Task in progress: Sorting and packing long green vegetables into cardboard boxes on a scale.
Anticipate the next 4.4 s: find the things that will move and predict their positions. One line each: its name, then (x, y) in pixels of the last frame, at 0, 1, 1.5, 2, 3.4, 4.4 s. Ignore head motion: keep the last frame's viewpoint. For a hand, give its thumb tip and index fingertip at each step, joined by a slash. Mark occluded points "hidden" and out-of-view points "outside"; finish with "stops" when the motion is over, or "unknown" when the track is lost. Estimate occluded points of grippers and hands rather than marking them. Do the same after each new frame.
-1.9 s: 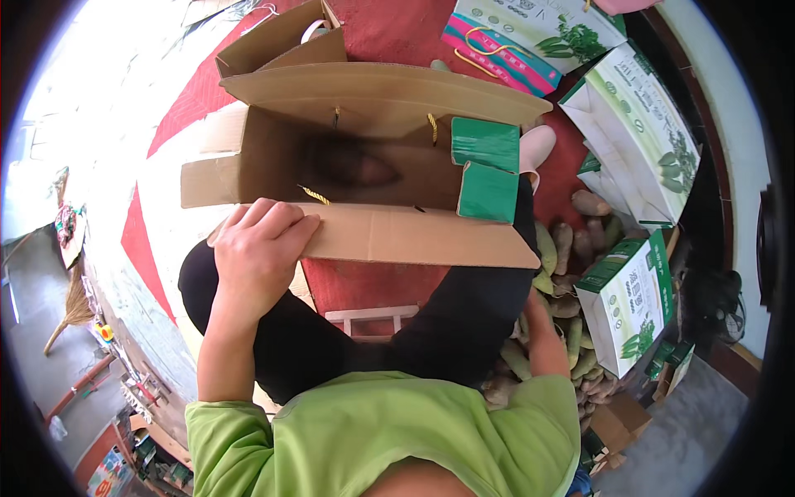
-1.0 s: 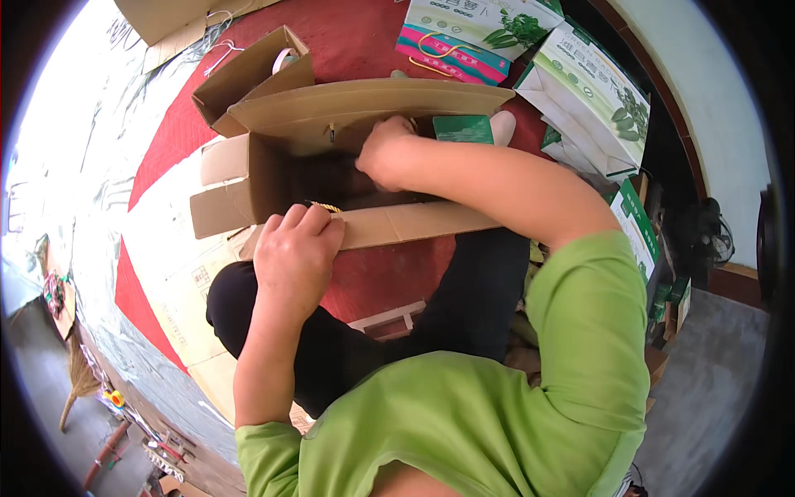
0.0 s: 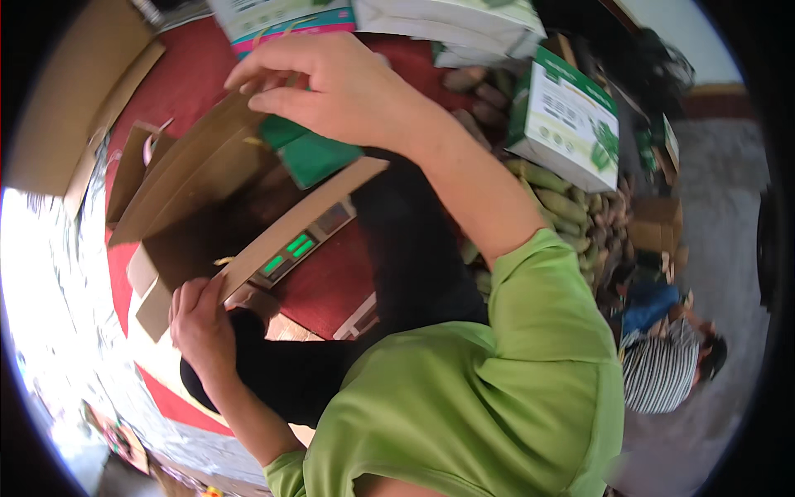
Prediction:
open cardboard radish box with green flaps: (242, 205) (244, 186) (249, 195) (236, 207) (245, 205) (240, 188)
long green radish: hidden hidden (509, 237) (515, 243) (250, 193) (250, 193)
large brown radish: hidden (487, 237) (487, 237) (487, 237) hidden (445, 230)
right hand: (259, 105)/(239, 85) (492, 235)/(509, 226) (502, 258)/(508, 254) (526, 260)/(518, 256) (303, 114)/(294, 88) (439, 231)/(449, 209)

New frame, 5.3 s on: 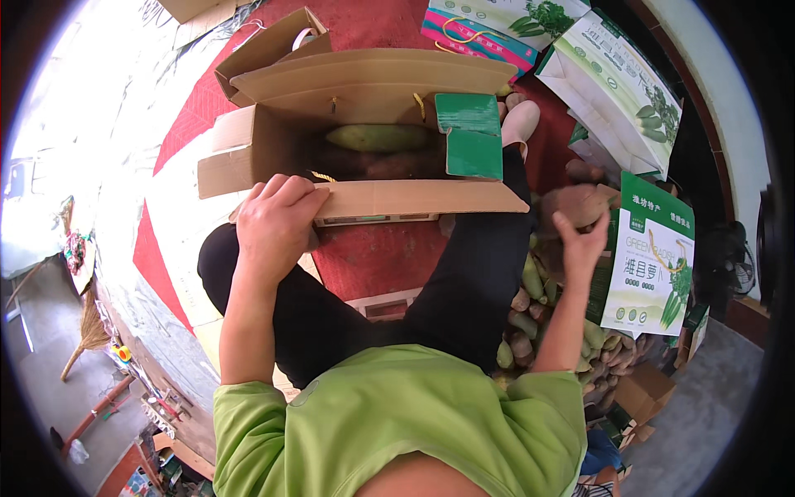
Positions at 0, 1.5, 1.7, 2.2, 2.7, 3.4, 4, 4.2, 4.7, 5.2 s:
open cardboard radish box with green flaps: (366, 137) (389, 146) (388, 140) (386, 142) (384, 140) (361, 139) (348, 136) (352, 139) (370, 150) (393, 145)
large brown radish: (575, 206) (359, 159) stops
thick long green radish: hidden hidden hidden hidden hidden (626, 163) (381, 131) stops
left hand: (311, 207)/(322, 191) (302, 198)/(319, 185) (299, 192)/(313, 178) (303, 194)/(313, 183) (306, 200)/(320, 185) (316, 205)/(328, 189) (315, 204)/(327, 191) (315, 201)/(326, 187) (320, 199)/(323, 183) (309, 184)/(310, 164)
right hand: (557, 216)/(593, 196) (550, 236)/(557, 215) (515, 302)/(521, 294) (490, 347)/(494, 331) (497, 345)/(510, 327) (663, 207)/(698, 151) (407, 129)/(401, 82) (493, 125)/(493, 94) (523, 264)/(523, 257) (469, 322)/(468, 323)

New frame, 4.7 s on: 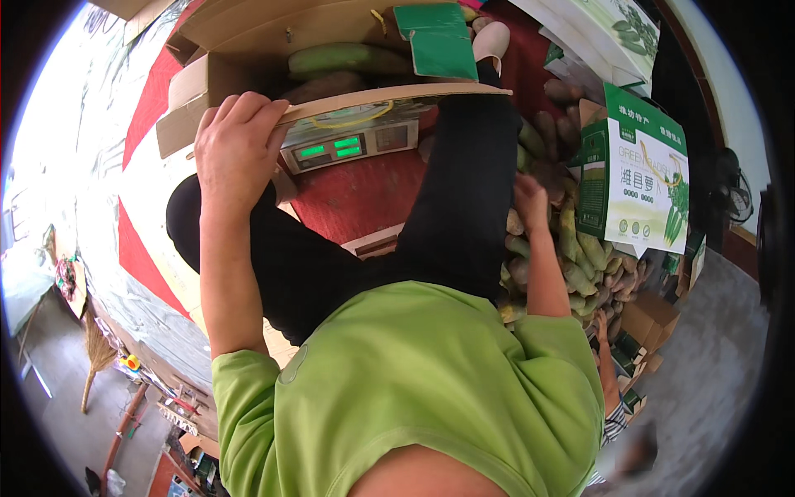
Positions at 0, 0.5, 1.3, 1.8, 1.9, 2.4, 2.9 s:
open cardboard radish box with green flaps: (329, 62) (355, 59) (367, 58) (344, 60) (344, 57) (308, 58) (278, 65)
short brown radish: (513, 221) (513, 221) hidden hidden hidden (546, 47) (370, 73)
left hand: (282, 122)/(283, 105) (269, 110)/(268, 88) (281, 108)/(265, 88) (303, 116)/(272, 90) (307, 113)/(275, 89) (319, 130)/(288, 112) (319, 127)/(289, 120)
right hand: (515, 183)/(514, 176) (466, 254)/(465, 255) (502, 221)/(504, 208) (501, 222)/(508, 205) (504, 211)/(517, 192) (552, 76)/(579, 30) (402, 68)/(370, 27)

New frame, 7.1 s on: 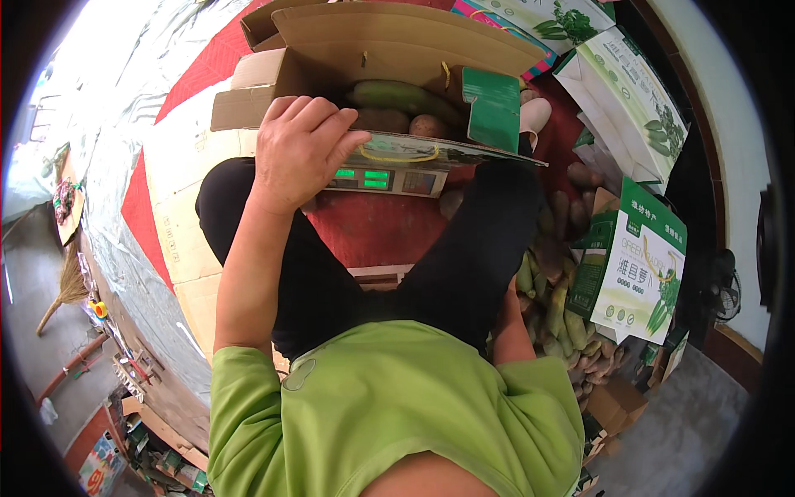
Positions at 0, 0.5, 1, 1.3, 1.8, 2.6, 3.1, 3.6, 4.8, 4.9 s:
open cardboard radish box with green flaps: (385, 99) (384, 99) (397, 93) (375, 92) (402, 105) (407, 67) (242, 76) (149, 307) (228, 371) (230, 371)
left hand: (365, 133)/(349, 117) (362, 133)/(350, 116) (353, 135)/(347, 113) (362, 145)/(354, 122) (357, 141)/(358, 137) (309, 119)/(312, 121) (141, 208)/(144, 207) (148, 369)/(150, 367) (228, 406)/(209, 406) (229, 408)/(210, 407)

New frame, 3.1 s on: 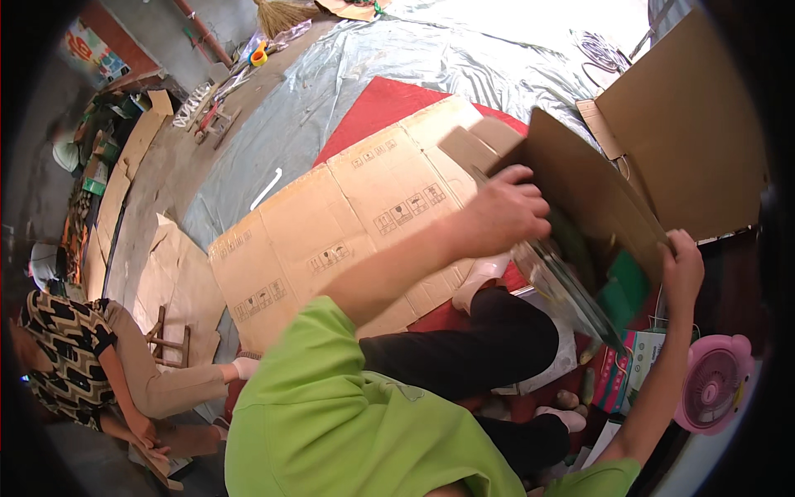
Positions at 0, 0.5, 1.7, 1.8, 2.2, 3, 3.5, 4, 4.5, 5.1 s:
open cardboard radish box with green flaps: (571, 236) (161, 207) (187, 269) (195, 269) (237, 272) (348, 302) hidden hidden hidden hidden
left hand: (524, 228)/(526, 233) (281, 191)/(286, 194) (233, 272)/(221, 246) (229, 272)/(220, 247) (236, 260)/(221, 238) (320, 269)/(316, 247) (382, 267)/(388, 249) (399, 273)/(406, 257) (398, 270)/(406, 254) (409, 256)/(416, 242)
right hand: (664, 245)/(669, 240) (434, 186)/(445, 182) (325, 297)/(338, 299) (320, 307)/(334, 308) (332, 305)/(345, 304) (622, 366)/(622, 358) (573, 466)/(573, 461) (521, 487)/(526, 491) (514, 471)/(512, 493) outside

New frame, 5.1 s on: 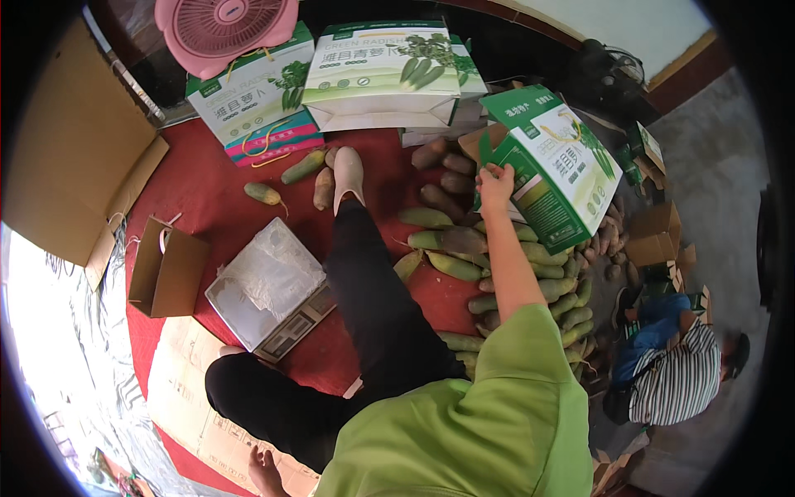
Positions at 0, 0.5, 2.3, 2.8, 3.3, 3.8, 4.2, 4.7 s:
green and white radish gift box: (549, 168) (613, 181) (206, 299) (203, 308) (212, 307) (220, 305) (253, 281) (264, 275)
left hand: (265, 452)/(254, 447) (232, 434)/(223, 427) (211, 361)/(211, 352) (219, 358)/(220, 347) (218, 358)/(221, 348) (212, 358)/(214, 345) (211, 353)/(211, 345) (206, 353)/(204, 346)
right hand: (481, 169)/(495, 162) (606, 152)/(611, 154) (293, 200)/(301, 212) (259, 244)/(256, 232) (304, 218)/(292, 208) (309, 207)/(289, 188) (391, 218)/(386, 206) (458, 293)/(457, 287)

